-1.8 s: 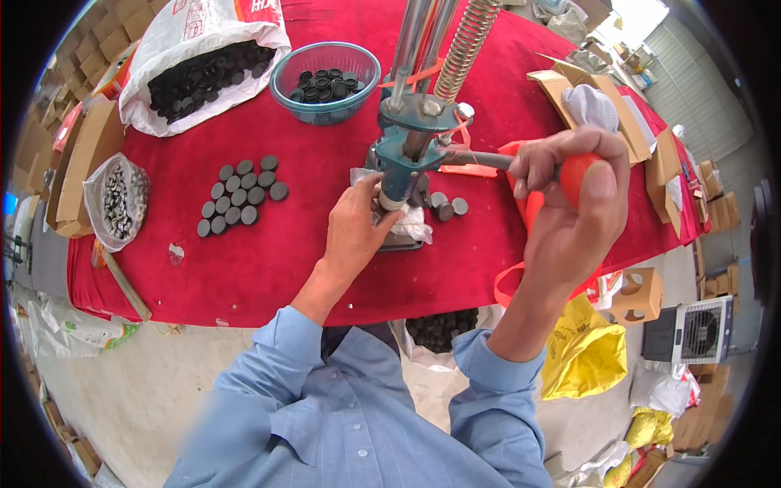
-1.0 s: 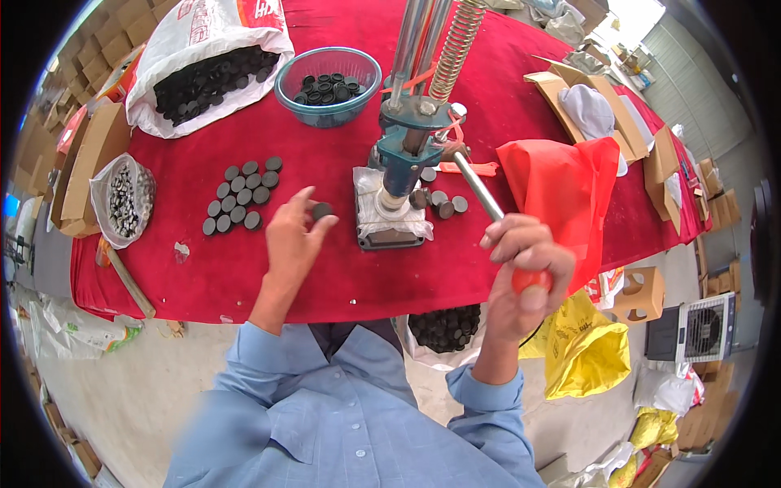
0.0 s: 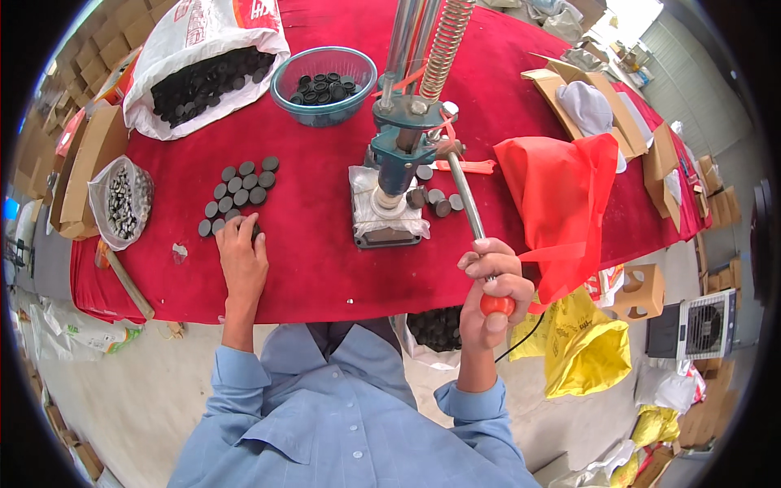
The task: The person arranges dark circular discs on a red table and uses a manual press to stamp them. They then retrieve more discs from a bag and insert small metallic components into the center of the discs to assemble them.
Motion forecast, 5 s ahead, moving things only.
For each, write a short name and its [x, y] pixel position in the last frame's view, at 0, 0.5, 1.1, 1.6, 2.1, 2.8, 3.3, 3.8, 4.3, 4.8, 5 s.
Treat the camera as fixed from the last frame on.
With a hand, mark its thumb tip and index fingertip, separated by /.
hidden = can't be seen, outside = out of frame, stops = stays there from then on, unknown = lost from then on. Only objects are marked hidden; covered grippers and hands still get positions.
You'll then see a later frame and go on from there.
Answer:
metal press lever with red knob: [477, 229] [501, 152] [477, 231] [482, 221] [503, 159] [483, 218] [498, 164] [476, 228] [495, 192] [500, 152] [494, 170]
dark round disc: [253, 228] [369, 206] hidden hidden hidden hidden hidden hidden hidden hidden hidden
dark round disc: [233, 215] [233, 215] [233, 215] [233, 215] [233, 215] [233, 215] [233, 215] [233, 215] [282, 216] [378, 200] [373, 199]
dark round disc: [218, 226] [218, 226] [218, 226] [256, 235] [285, 234] [333, 233] [379, 204] hidden hidden hidden hidden
dark round disc: [205, 228] [205, 228] [205, 228] [242, 244] [383, 202] hidden hidden hidden hidden hidden hidden
left hand: [261, 236]/[254, 215] [377, 216]/[357, 177] [291, 206]/[278, 187] [248, 248]/[239, 228] [394, 212]/[376, 172] [339, 242]/[333, 218] [386, 214]/[374, 178] [303, 211]/[295, 196] [296, 220]/[285, 199] [395, 212]/[378, 179] [396, 214]/[376, 179]
right hand: [501, 326]/[489, 285] [579, 143]/[538, 132] [503, 326]/[491, 284] [516, 312]/[498, 272] [582, 162]/[536, 150] [520, 309]/[497, 271] [577, 182]/[533, 167] [503, 324]/[481, 285] [555, 254]/[513, 223] [583, 146]/[530, 148] [575, 209]/[528, 194]

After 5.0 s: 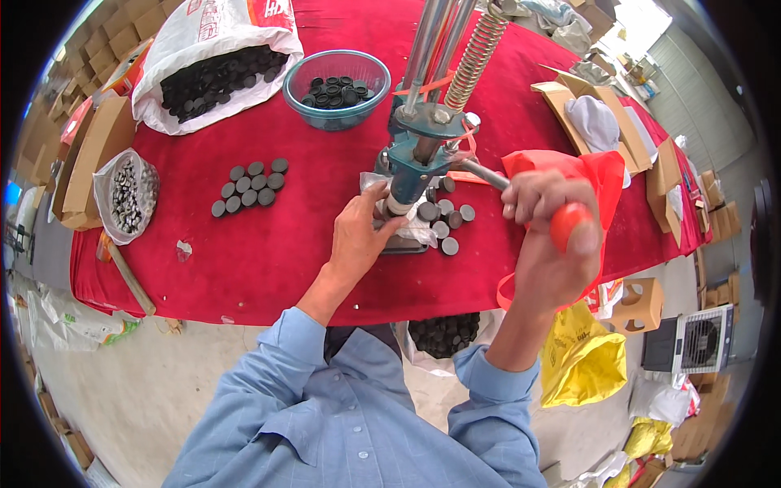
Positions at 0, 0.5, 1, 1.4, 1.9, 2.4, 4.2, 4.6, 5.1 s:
metal press lever with red knob: [509, 187] [484, 237] [484, 239] [509, 207] [498, 228] [487, 236] [489, 230] [510, 178] [482, 233]
dark round disc: [266, 196] [266, 196] [266, 196] [266, 196] [266, 196] [266, 196] [334, 216] [390, 209] hidden
dark round disc: [276, 181] [276, 181] [276, 181] [276, 181] [276, 181] [296, 214] hidden hidden hidden
dark round disc: [279, 166] [303, 181] [330, 198] [379, 215] hidden hidden hidden hidden hidden
dark round disc: [255, 168] [255, 168] [255, 168] [255, 168] [255, 168] [255, 168] [255, 168] [255, 168] [309, 189]
left hand: [403, 221]/[385, 186] [290, 180]/[281, 155] [336, 210]/[326, 184] [382, 226]/[370, 192] [365, 211]/[356, 186] [302, 219]/[293, 193] [335, 224]/[324, 198] [400, 220]/[389, 182] [267, 179]/[263, 159]
right hand: [585, 229]/[539, 211] [505, 334]/[481, 296] [506, 346]/[481, 299] [564, 269]/[521, 243] [534, 320]/[500, 280] [510, 335]/[482, 295] [520, 327]/[494, 290] [589, 214]/[536, 202] [506, 340]/[477, 299]

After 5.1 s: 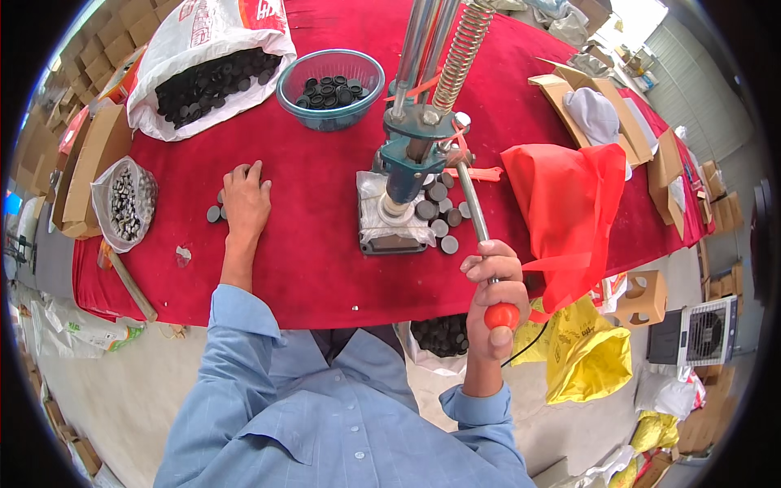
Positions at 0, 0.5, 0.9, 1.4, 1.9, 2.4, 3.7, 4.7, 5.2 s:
metal press lever with red knob: [481, 232] [508, 182] [497, 211] [487, 230] [504, 169] [490, 229] [483, 234] [482, 233] [499, 216]
dark round disc: [214, 213] [214, 213] [214, 213] [214, 213] [214, 213] [214, 213] [346, 249] hidden hidden
dark round disc: [245, 208] [245, 208] [245, 208] [245, 208] [245, 208] [245, 208] [245, 208] hidden [348, 223]
dark round disc: [259, 196] [259, 196] [259, 196] [274, 219] [374, 209] hidden hidden hidden hidden
dark round disc: [308, 191] [373, 216] [391, 205] hidden hidden hidden hidden hidden hidden
left hand: [265, 182]/[260, 162] [378, 223]/[362, 185] [386, 216]/[370, 183] [285, 221]/[279, 202] [395, 219]/[383, 180] [336, 204]/[316, 173] [347, 259]/[346, 236] [352, 222]/[353, 203] [355, 229]/[345, 196]
right hand: [506, 341]/[478, 299] [585, 222]/[531, 210] [548, 302]/[507, 268] [517, 329]/[488, 287] [601, 189]/[540, 185] [523, 336]/[493, 290] [504, 339]/[479, 294] [501, 336]/[477, 296] [542, 304]/[504, 263]

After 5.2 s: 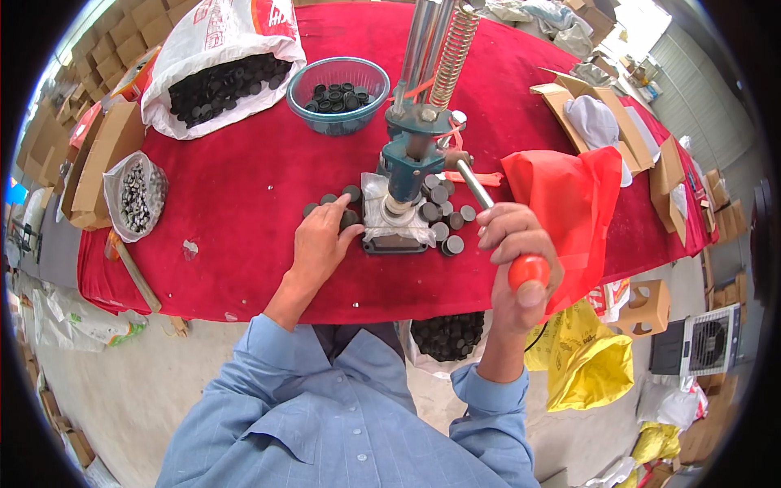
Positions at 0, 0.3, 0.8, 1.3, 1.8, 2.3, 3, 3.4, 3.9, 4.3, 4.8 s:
metal press lever with red knob: [489, 207] [494, 172] [477, 233] [490, 198] [492, 174] [496, 172] [494, 172] [490, 191] [481, 223] [497, 182] [497, 164]
dark round disc: [319, 228] [319, 228] [319, 228] [319, 228] [319, 228] [319, 228] [319, 228] [319, 228] [325, 233] [342, 230] [391, 208]
dark round disc: [349, 220] [388, 209] hidden hidden hidden hidden hidden hidden hidden hidden hidden
dark round disc: [351, 193] [351, 193] [354, 196] [357, 201] [380, 212] [382, 212] hidden hidden hidden hidden hidden
left hand: [357, 230]/[348, 197] [400, 223]/[380, 179] [352, 209]/[352, 187] [361, 211]/[354, 189] [384, 222]/[376, 190] [386, 225]/[382, 188] [394, 220]/[386, 185] [395, 219]/[384, 178] [333, 242]/[332, 222] [346, 241]/[340, 214] [401, 222]/[386, 181]
right hand: [532, 289]/[496, 254] [566, 202]/[515, 192] [500, 333]/[474, 297] [545, 269]/[504, 240] [572, 213]/[521, 198] [573, 215]/[518, 195] [575, 217]/[516, 194] [551, 266]/[505, 238] [506, 320]/[479, 283] [556, 231]/[509, 215] [570, 181]/[516, 180]

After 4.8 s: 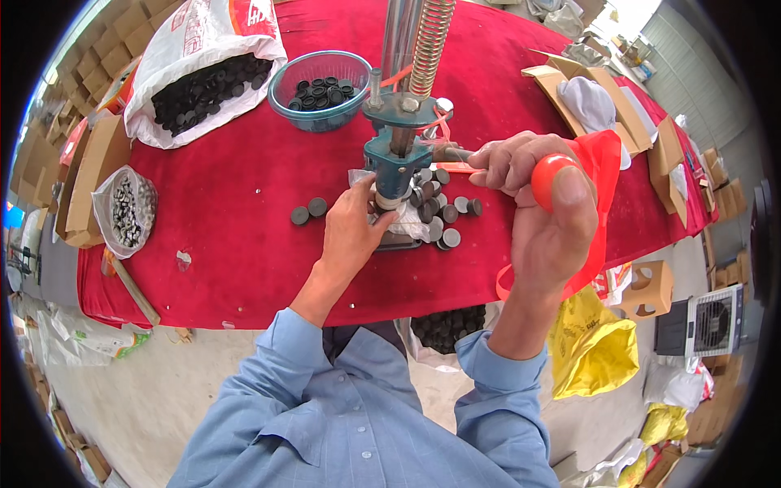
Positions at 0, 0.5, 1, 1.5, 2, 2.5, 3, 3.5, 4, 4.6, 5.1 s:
metal press lever with red knob: [487, 159] [471, 228] [486, 175] [476, 206] [481, 208] [487, 180] [473, 222] stops
dark round disc: [317, 207] [317, 207] [317, 207] [317, 207] [325, 207] [382, 205] hidden hidden hidden hidden hidden
dark round disc: [299, 216] [300, 216] [365, 215] [381, 206] hidden hidden hidden hidden hidden hidden hidden
left hand: [393, 217]/[376, 177] [315, 230]/[311, 207] [375, 223]/[352, 187] [382, 210]/[361, 178] [331, 216]/[325, 198] [390, 214]/[376, 181] [299, 213]/[311, 187] outside/[117, 381] [144, 453]/[123, 354] [234, 232]/[264, 203] [227, 240]/[260, 202]
right hand: [569, 176]/[509, 175] [493, 329]/[468, 288] [561, 224]/[505, 207] [523, 306]/[482, 270] [522, 297]/[486, 259] [556, 233]/[501, 215] [495, 325]/[471, 284] [503, 322]/[477, 286] [510, 326]/[489, 300] stops

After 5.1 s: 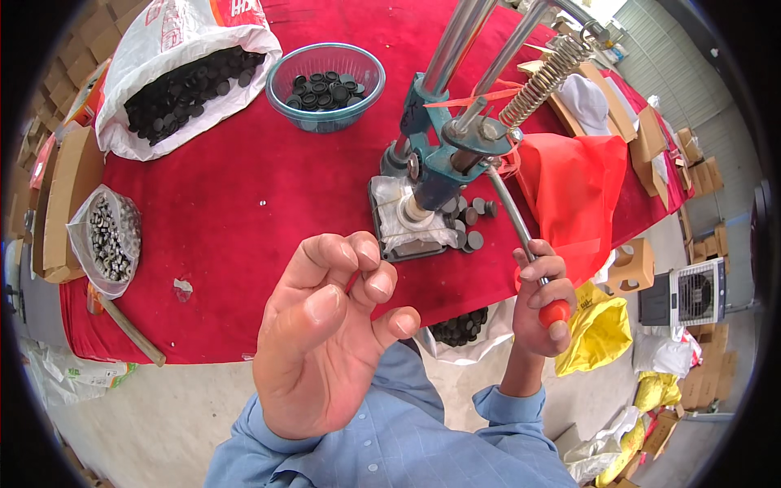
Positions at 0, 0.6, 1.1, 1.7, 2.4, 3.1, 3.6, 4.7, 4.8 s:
left hand: [316, 304]/[344, 245] [321, 334]/[331, 268] [227, 364]/[230, 364] [196, 345]/[194, 344] [189, 341]/[188, 335] [269, 362]/[282, 368] [265, 303]/[277, 262] outside outside
right hand: [560, 331]/[530, 303] [556, 327]/[533, 304] [570, 317]/[553, 293] [561, 309]/[542, 288] [557, 310]/[537, 286] [559, 327]/[531, 297] [559, 331]/[530, 299] [547, 324]/[529, 304] [549, 320]/[529, 303]

